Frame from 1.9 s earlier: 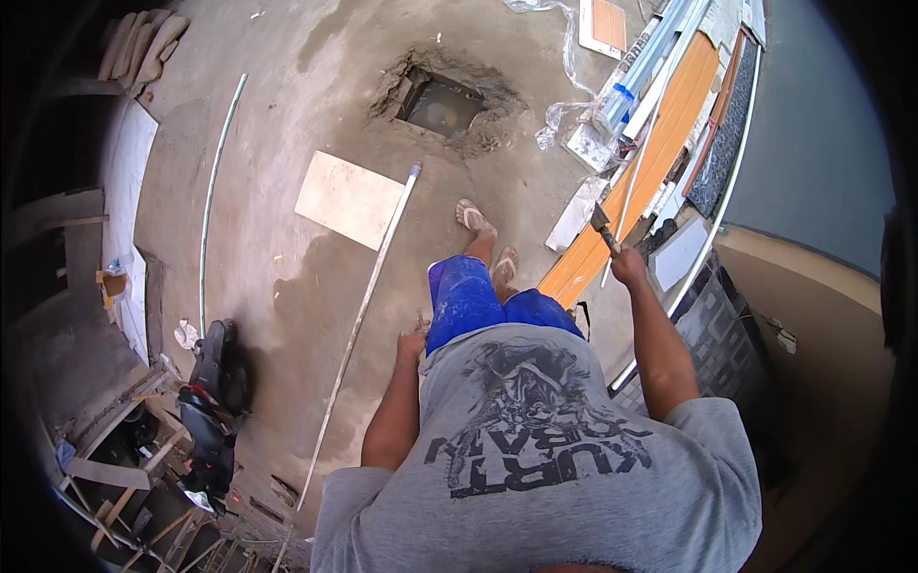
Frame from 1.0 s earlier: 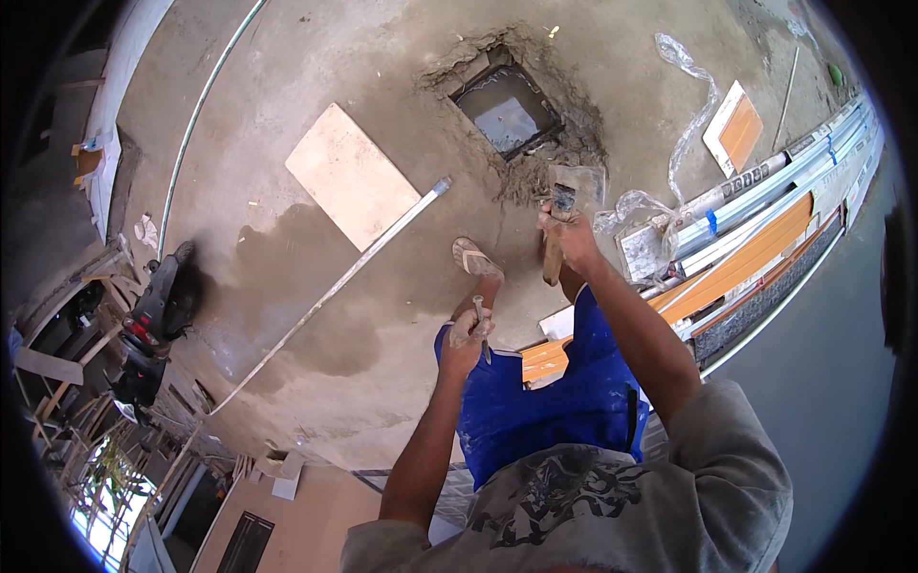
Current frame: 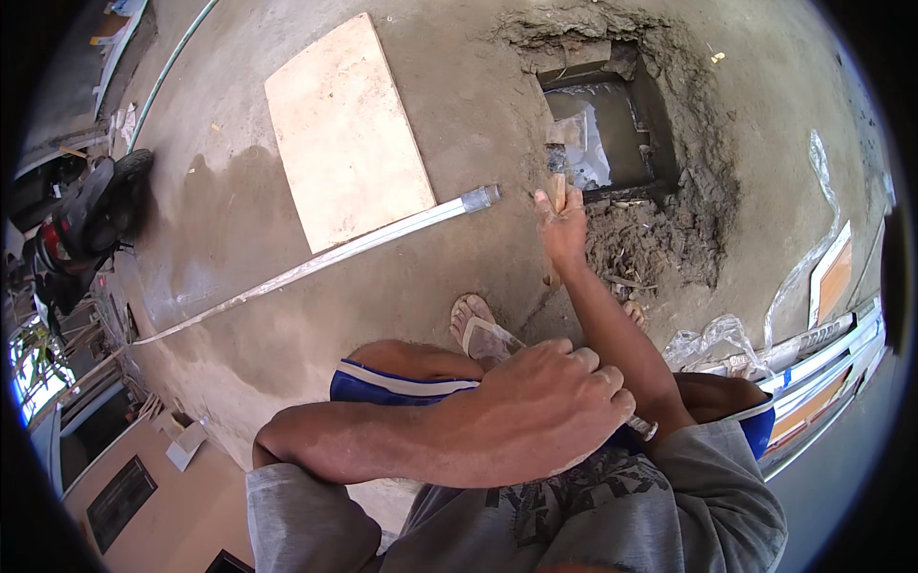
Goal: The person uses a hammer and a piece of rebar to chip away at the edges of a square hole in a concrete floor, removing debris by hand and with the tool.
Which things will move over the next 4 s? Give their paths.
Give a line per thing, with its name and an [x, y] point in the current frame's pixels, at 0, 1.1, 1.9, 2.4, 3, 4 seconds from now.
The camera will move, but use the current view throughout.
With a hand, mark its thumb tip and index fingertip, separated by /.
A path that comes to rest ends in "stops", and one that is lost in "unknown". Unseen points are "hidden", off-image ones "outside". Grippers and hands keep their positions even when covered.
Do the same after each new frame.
hatchet with wooden handle: [558, 166] [408, 299] [504, 197] [592, 190] [573, 196] [577, 175]
short rebar chisel: [638, 425] [630, 445] [621, 448] [632, 451] [630, 447] [611, 396]
long white pipe with grey end fitting: [294, 274] [275, 302] [282, 296] stops
left hand: [586, 418]/[601, 398] [579, 440]/[596, 425] [575, 438]/[587, 423] [591, 438]/[601, 422] [589, 437]/[610, 414] [583, 390]/[592, 373]
right hand: [542, 192]/[555, 184] [432, 334]/[435, 310] [508, 246]/[521, 223] [565, 213]/[578, 213] [565, 233]/[576, 228] [572, 217]/[577, 212]

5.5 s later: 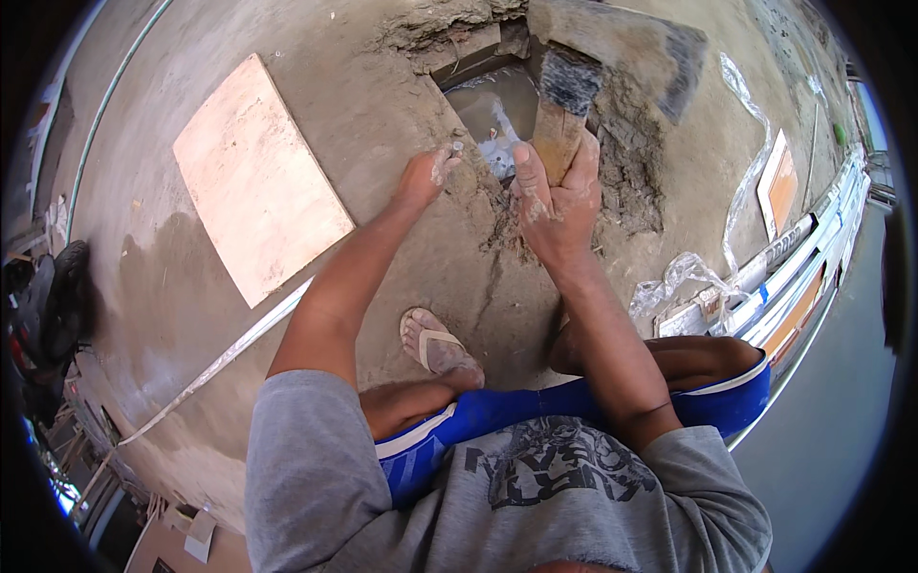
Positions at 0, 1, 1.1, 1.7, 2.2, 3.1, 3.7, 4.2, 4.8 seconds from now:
hatchet with wooden handle: [569, 86] [522, 110] [545, 112] [605, 165] [595, 107] [485, 125] [540, 82] [493, 110] [545, 100]
right hand: [517, 154]/[536, 132] [488, 177]/[507, 147] [494, 171]/[515, 144] [519, 182]/[545, 154] [515, 163]/[532, 146] [492, 182]/[507, 175] [507, 154]/[522, 149] [485, 181]/[505, 172] [497, 166]/[509, 153]

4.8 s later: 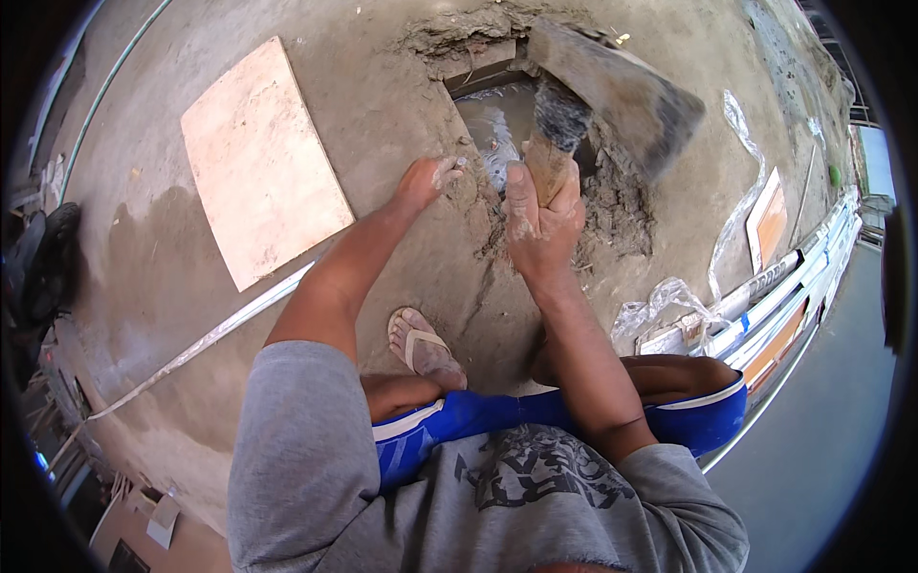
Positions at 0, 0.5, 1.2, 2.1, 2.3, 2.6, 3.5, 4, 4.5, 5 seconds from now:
hatchet with wooden handle: [561, 117] [565, 116] [489, 184] [532, 122] [577, 166] [491, 150] [490, 193] [499, 196] [518, 203] [570, 182]
right hand: [509, 174]/[520, 163] [505, 173]/[517, 171] [492, 216]/[505, 204] [514, 179]/[529, 168] [510, 185]/[530, 171] [490, 202]/[505, 192] [494, 225]/[503, 215] [486, 222]/[499, 214] [494, 219]/[501, 207] [506, 195]/[518, 183]

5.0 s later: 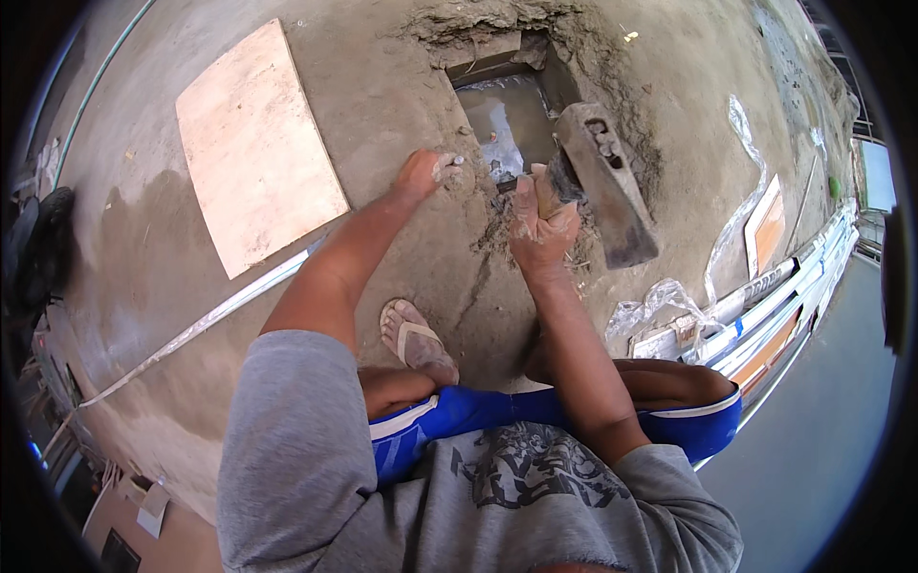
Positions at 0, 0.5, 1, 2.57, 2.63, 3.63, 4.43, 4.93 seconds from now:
hatchet with wooden handle: [572, 178] [517, 145] [538, 162] [532, 165] [503, 170] [548, 164] [553, 139] [491, 150]
short rebar chisel: [456, 162] [452, 161] [425, 149] [398, 127] [397, 126] [432, 162] [445, 167] [446, 162]
left hand: [455, 172]/[452, 164] [454, 176]/[453, 165] [438, 155]/[447, 147] [410, 108]/[429, 115] [406, 108]/[426, 115] [449, 168]/[444, 161] [461, 175]/[459, 170] [458, 170]/[452, 167]
right hand: [507, 187]/[519, 176] [499, 186]/[511, 178] [517, 187]/[519, 192] [503, 191]/[511, 185] [484, 208]/[490, 199] [522, 186]/[524, 191] [530, 177]/[536, 168] [493, 202]/[512, 185]

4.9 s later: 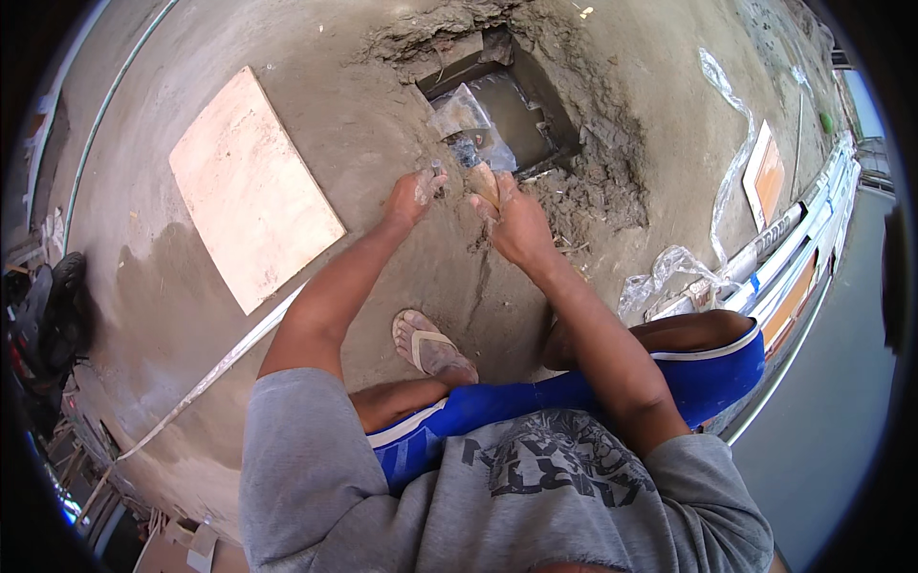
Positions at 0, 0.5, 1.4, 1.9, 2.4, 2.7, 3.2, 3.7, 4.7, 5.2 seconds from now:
hatchet with wooden handle: [468, 153] [542, 135] [497, 149] [490, 149] [478, 159] [483, 192] [499, 185] [543, 190] [543, 175] [522, 175]
short rebar chisel: [433, 172] [452, 180] [456, 176] [454, 173] [446, 182] [454, 181] [456, 180] [454, 181] [451, 184] [443, 186]
left hand: [445, 177]/[440, 176] [456, 187]/[447, 188] [463, 183]/[455, 182] [460, 184]/[452, 180] [452, 191]/[447, 185] [460, 190]/[453, 184] [456, 191]/[454, 182] stops
right hand: [477, 202]/[494, 183] [506, 178]/[529, 148] [490, 197]/[509, 171] [493, 193]/[509, 172] [476, 205]/[494, 186] [493, 218]/[505, 197] [496, 212]/[512, 183] [504, 211]/[519, 194] [497, 204]/[510, 178] [479, 213]/[492, 185]

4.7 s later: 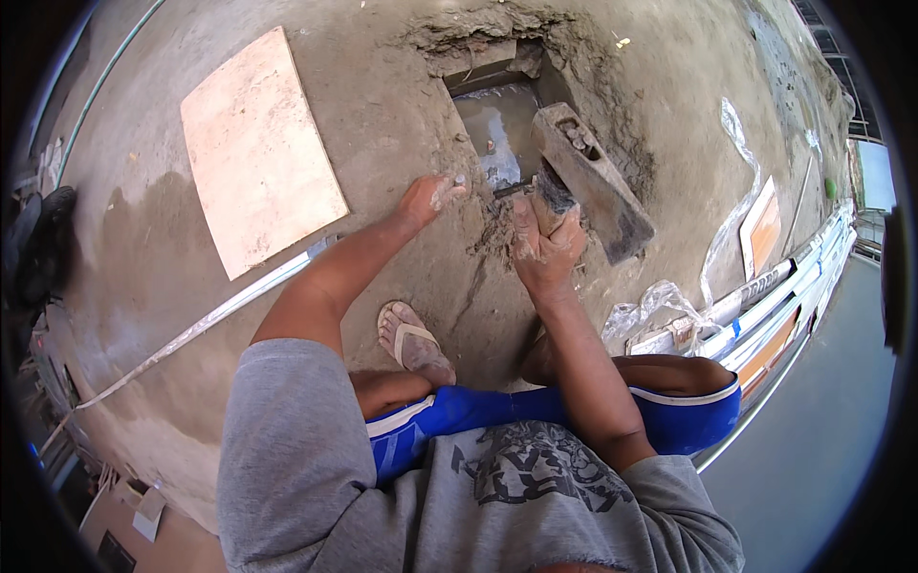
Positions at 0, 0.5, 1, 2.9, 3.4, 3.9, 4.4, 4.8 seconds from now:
hatchet with wooden handle: [562, 188] [541, 184] [527, 163] [549, 161] [553, 152] [558, 138] [497, 164] [516, 158]
short rebar chisel: [458, 182] [450, 183] [429, 148] [449, 167] [453, 166] [455, 165] [439, 155] [437, 116]
left hand: [458, 192]/[456, 185] [458, 192]/[450, 188] [446, 153]/[445, 151] [456, 177]/[448, 173] [463, 174]/[452, 171] [463, 175]/[454, 172] [452, 158]/[446, 160] [445, 98]/[455, 103]
right hand: [512, 208]/[528, 185] [492, 214]/[509, 189] [509, 203]/[519, 210] [505, 188]/[520, 174] [502, 187]/[520, 175] [511, 175]/[526, 170] [485, 209]/[490, 210] [494, 202]/[492, 199]

